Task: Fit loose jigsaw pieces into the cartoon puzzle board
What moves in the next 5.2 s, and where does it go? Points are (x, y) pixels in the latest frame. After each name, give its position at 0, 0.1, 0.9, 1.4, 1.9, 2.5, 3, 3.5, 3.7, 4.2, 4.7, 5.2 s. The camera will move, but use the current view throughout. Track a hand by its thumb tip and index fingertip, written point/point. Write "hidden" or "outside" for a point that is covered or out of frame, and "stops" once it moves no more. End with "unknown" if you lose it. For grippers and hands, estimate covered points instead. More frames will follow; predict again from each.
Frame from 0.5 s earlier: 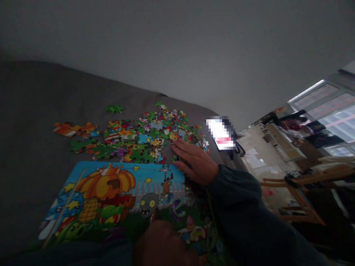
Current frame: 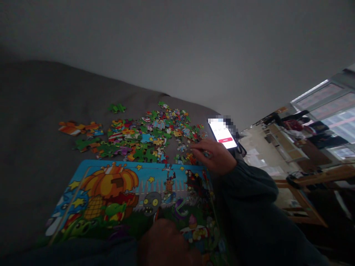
pile of loose jigsaw pieces: (154, 135) (153, 135) (166, 132) (167, 131) (162, 134) (162, 134) (162, 134) (162, 134) (162, 134) (163, 132) (160, 128) (162, 128)
right hand: (193, 152)/(188, 150) (192, 158)/(188, 157) (206, 147)/(204, 142) (193, 145)/(188, 136) (194, 145)/(187, 137) (194, 145)/(187, 136) (194, 145)/(187, 136) (194, 145)/(187, 136) (195, 145)/(187, 136) (179, 163)/(171, 150) (180, 150)/(169, 143) (181, 149)/(169, 142)

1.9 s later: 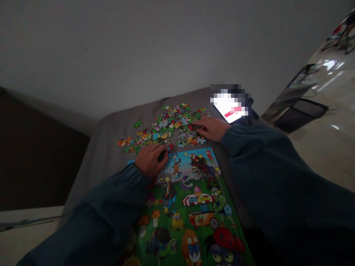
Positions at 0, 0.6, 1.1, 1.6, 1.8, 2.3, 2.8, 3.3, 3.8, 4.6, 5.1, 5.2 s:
left hand: (167, 152)/(167, 153) (131, 140)/(132, 138) (139, 153)/(138, 145) (141, 148)/(143, 142) (141, 148)/(145, 142) (142, 146)/(145, 144) (148, 134)/(151, 125) (167, 133)/(168, 121) (158, 128)/(158, 118) stops
right hand: (196, 130)/(191, 124) (196, 130)/(191, 124) (196, 130)/(192, 124) (196, 129)/(191, 124) (197, 129)/(191, 123) (184, 148)/(178, 140) (183, 138)/(174, 135) (185, 137)/(175, 135) (188, 126)/(183, 118) (181, 113)/(182, 103) stops

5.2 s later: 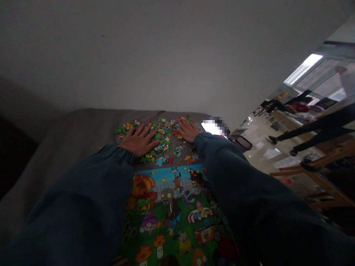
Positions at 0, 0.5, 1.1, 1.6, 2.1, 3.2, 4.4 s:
right hand: (177, 129)/(178, 120) (187, 141)/(187, 131) (194, 147)/(193, 136) (194, 147)/(193, 133) (188, 155)/(186, 138) (177, 146)/(180, 132) (185, 158)/(177, 148)

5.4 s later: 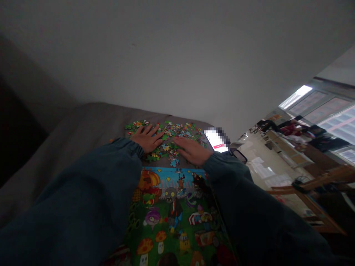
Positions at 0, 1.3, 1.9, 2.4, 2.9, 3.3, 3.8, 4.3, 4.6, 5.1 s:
pile of loose jigsaw pieces: (168, 140) (165, 144) (166, 144) (167, 145) (163, 143) (157, 140) (156, 144) (162, 142) (160, 142) (158, 142)
right hand: (177, 151)/(171, 140) (166, 130)/(168, 124) (165, 130)/(165, 125) (160, 126)/(161, 119) (159, 126)/(160, 121) (158, 126)/(159, 116) (149, 130)/(148, 122) (173, 128)/(175, 121) (160, 132)/(165, 124) (160, 130)/(160, 126)

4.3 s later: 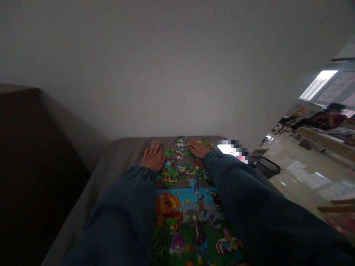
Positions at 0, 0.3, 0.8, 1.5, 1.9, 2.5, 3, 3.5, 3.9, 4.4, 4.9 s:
pile of loose jigsaw pieces: (179, 162) (177, 163) (175, 163) (182, 161) (187, 159) (181, 158) (181, 159) (183, 158) (185, 158) (190, 158) (192, 156)
left hand: (165, 155)/(162, 147) (166, 156)/(162, 147) (167, 156)/(162, 147) (166, 155)/(162, 147) (165, 152)/(162, 145) (166, 152)/(163, 144) (167, 146)/(159, 140) (173, 148)/(169, 141) (177, 152)/(171, 143) (188, 156)/(182, 147) (198, 164)/(191, 154)
right hand: (187, 147)/(188, 140) (176, 153)/(179, 144) (175, 151)/(174, 147) (205, 154)/(199, 150) (220, 174)/(213, 173) (224, 174)/(214, 172) (222, 173)/(212, 172) stops

